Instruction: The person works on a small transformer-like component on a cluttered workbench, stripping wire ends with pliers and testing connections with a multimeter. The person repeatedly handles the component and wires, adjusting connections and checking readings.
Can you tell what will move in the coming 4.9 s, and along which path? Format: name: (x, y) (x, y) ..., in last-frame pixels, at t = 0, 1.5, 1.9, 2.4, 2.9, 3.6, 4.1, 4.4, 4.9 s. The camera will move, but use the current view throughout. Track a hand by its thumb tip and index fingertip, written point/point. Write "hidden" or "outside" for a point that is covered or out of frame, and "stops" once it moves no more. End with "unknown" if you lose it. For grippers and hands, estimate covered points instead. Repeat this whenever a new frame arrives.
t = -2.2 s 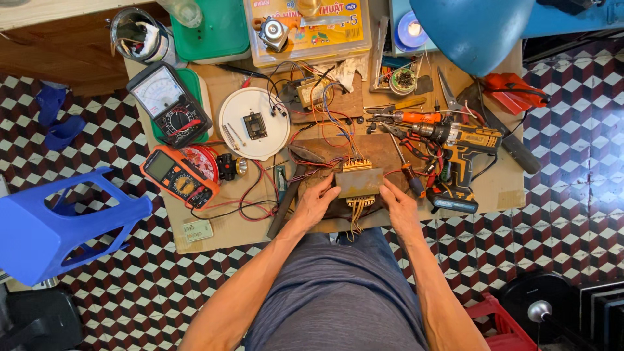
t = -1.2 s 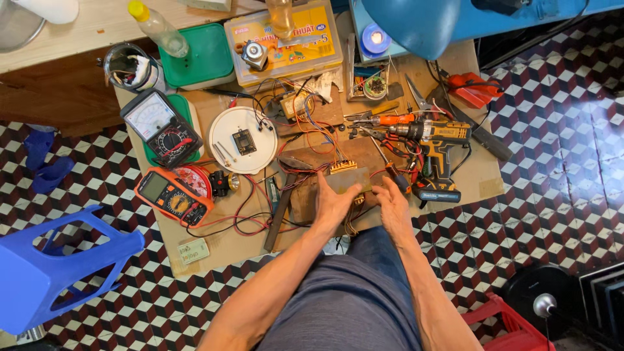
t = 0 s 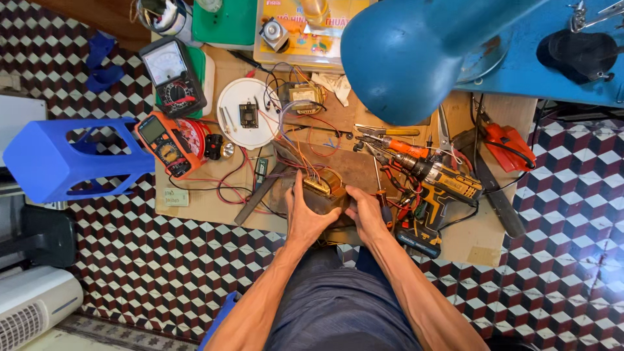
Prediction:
large transformer with copper coil and yellow leads: (323, 192) (323, 195) (326, 191) (336, 188) (350, 182) (347, 182) (346, 181) (342, 179) (330, 177)
left hand: (338, 211)/(296, 171) (332, 218)/(293, 171) (336, 215)/(299, 167) (345, 210)/(308, 166) (362, 199)/(332, 157) (359, 200)/(328, 154) (358, 201)/(326, 153) (356, 198)/(321, 151) (336, 194)/(305, 150)
right hand: (351, 189)/(344, 187) (354, 191)/(346, 189) (360, 190)/(348, 185) (367, 187)/(357, 182) (377, 184)/(367, 180) (374, 186)/(364, 182) (374, 185)/(362, 181) (372, 183)/(362, 179) (362, 161)/(345, 164)

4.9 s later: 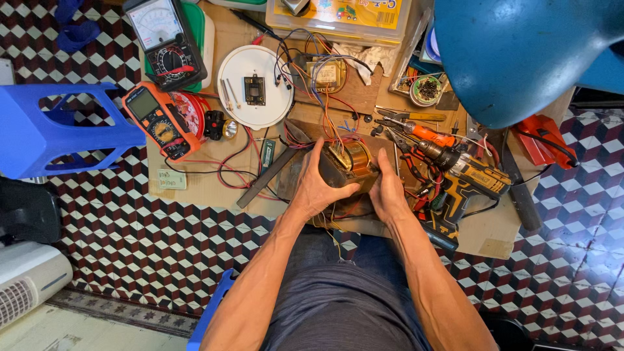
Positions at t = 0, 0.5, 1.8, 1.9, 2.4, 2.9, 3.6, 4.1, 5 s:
large transformer with copper coil and yellow leads: (347, 168) (343, 167) (353, 177) (352, 177) (361, 179) (360, 174) (334, 166) (333, 168) (338, 166)
left hand: (355, 189)/(319, 136) (359, 183)/(317, 137) (358, 206)/(331, 159) (353, 207)/(333, 165) (363, 208)/(331, 170) (378, 190)/(336, 155) (331, 175)/(304, 149) (331, 175)/(302, 147) (337, 173)/(304, 144)
right hand: (383, 151)/(362, 152) (369, 160)/(354, 151) (435, 192)/(412, 181) (434, 190)/(420, 179) (414, 193)/(412, 180) (406, 203)/(403, 190) (358, 173)/(364, 150) (359, 163)/(358, 150) (367, 166)/(368, 162)

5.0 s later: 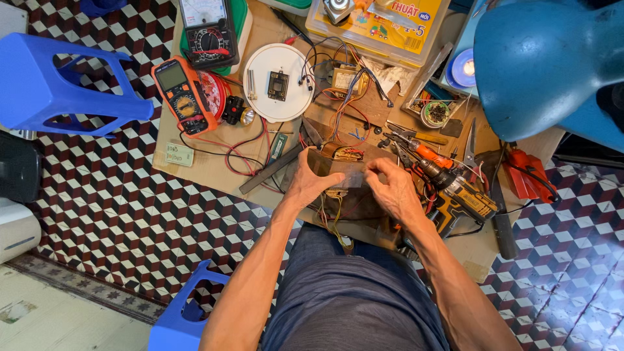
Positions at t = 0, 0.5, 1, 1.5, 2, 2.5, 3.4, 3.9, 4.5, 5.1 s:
left hand: (341, 177)/(312, 148) (351, 181)/(318, 151) (353, 182)/(318, 152) (356, 184)/(319, 152) (353, 184)/(318, 152) (351, 184)/(316, 151) (331, 163)/(316, 154) (334, 159)/(317, 152) (327, 158)/(321, 153) (327, 156)/(323, 153)
right hand: (370, 174)/(370, 171) (373, 155)/(370, 169) (381, 152)/(371, 171) (393, 149)/(380, 165) (399, 164)/(388, 184) (377, 152)/(371, 184) (365, 183)/(357, 175) (352, 199)/(344, 203) (333, 204)/(338, 207) (336, 207)/(333, 209)

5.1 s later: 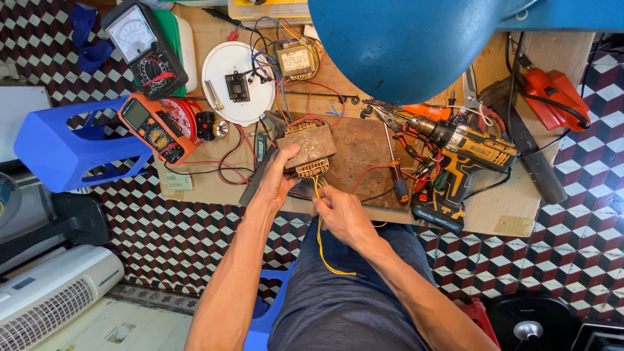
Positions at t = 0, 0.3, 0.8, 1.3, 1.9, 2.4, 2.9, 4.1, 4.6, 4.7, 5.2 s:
large transformer with copper coil and yellow leads: (307, 147) (308, 148) (312, 146) (323, 141) (336, 157) (340, 152) (348, 158) (343, 168) (342, 164) stops
left hand: (293, 148)/(296, 142) (293, 148)/(300, 143) (296, 143)/(303, 143) (311, 137)/(306, 136) (348, 173)/(300, 146) (296, 169)/(313, 159) (313, 162)/(327, 164) (308, 165)/(315, 154) (303, 184)/(310, 167) (308, 188)/(315, 168) (321, 188)/(309, 149)
right hand: (315, 199)/(316, 200) (337, 192)/(331, 195) (345, 189)/(336, 182) (363, 202)/(363, 177) (356, 167)/(358, 150) (300, 160)/(363, 142) (314, 169)/(370, 142) (341, 168)/(365, 145) (337, 169)/(370, 147) (312, 174)/(365, 143) (305, 170)/(359, 144)

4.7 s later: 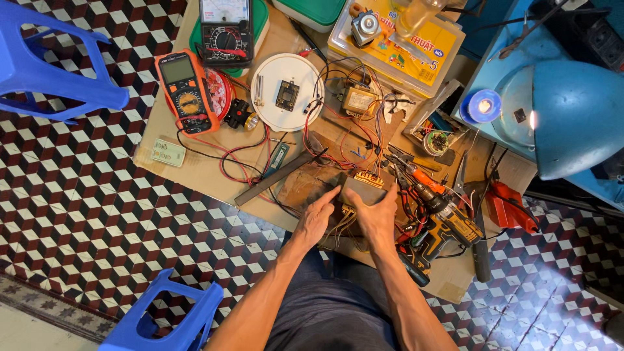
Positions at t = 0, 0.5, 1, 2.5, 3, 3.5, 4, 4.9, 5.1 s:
large transformer with copper coil and yellow leads: (363, 192) (359, 190) (360, 192) (368, 196) (342, 195) (338, 193) (343, 194) stops
left hand: (329, 207)/(335, 191) (338, 210)/(338, 172) (333, 206)/(338, 179) (368, 198)/(358, 170) (345, 210)/(341, 174) (351, 204)/(341, 167) (363, 150)/(352, 157) (363, 141)/(355, 150) (374, 132)/(366, 142)
right hand: (349, 195)/(394, 183) (336, 190)/(389, 182) (340, 198)/(388, 179) (359, 219)/(387, 203) (324, 221)/(352, 205) (316, 262)/(336, 252) (325, 271)/(336, 257) (333, 260)/(339, 248) (333, 259)/(339, 246)

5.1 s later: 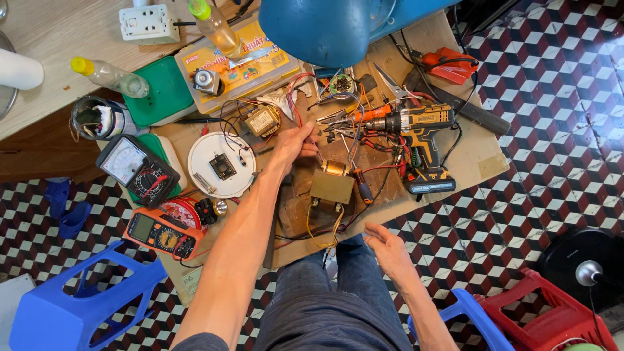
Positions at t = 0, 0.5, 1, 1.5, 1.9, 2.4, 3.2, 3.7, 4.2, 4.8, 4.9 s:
small yellow transformer with label: (261, 121) (261, 121) (261, 121) (261, 121) (266, 116) (267, 114) (249, 133) (257, 190) (308, 218) (336, 196) (339, 197)
left hand: (312, 123)/(316, 134) (296, 123)/(302, 129) (268, 182)/(312, 165) (249, 184)/(259, 180) (273, 131)/(250, 110) (271, 126)/(249, 103) (256, 131)/(242, 131) (233, 190)/(272, 180) (320, 241)/(316, 206) (344, 213)/(326, 184) (344, 212)/(330, 181)
right hand: (368, 239)/(368, 225) (366, 235)/(367, 222) (287, 205)/(287, 189) (347, 216)/(360, 200) (334, 219)/(352, 197) (354, 226)/(371, 210) (342, 226)/(356, 208) (287, 221)/(311, 168) (357, 229)/(349, 187) (412, 184)/(396, 169) (414, 190)/(399, 179)

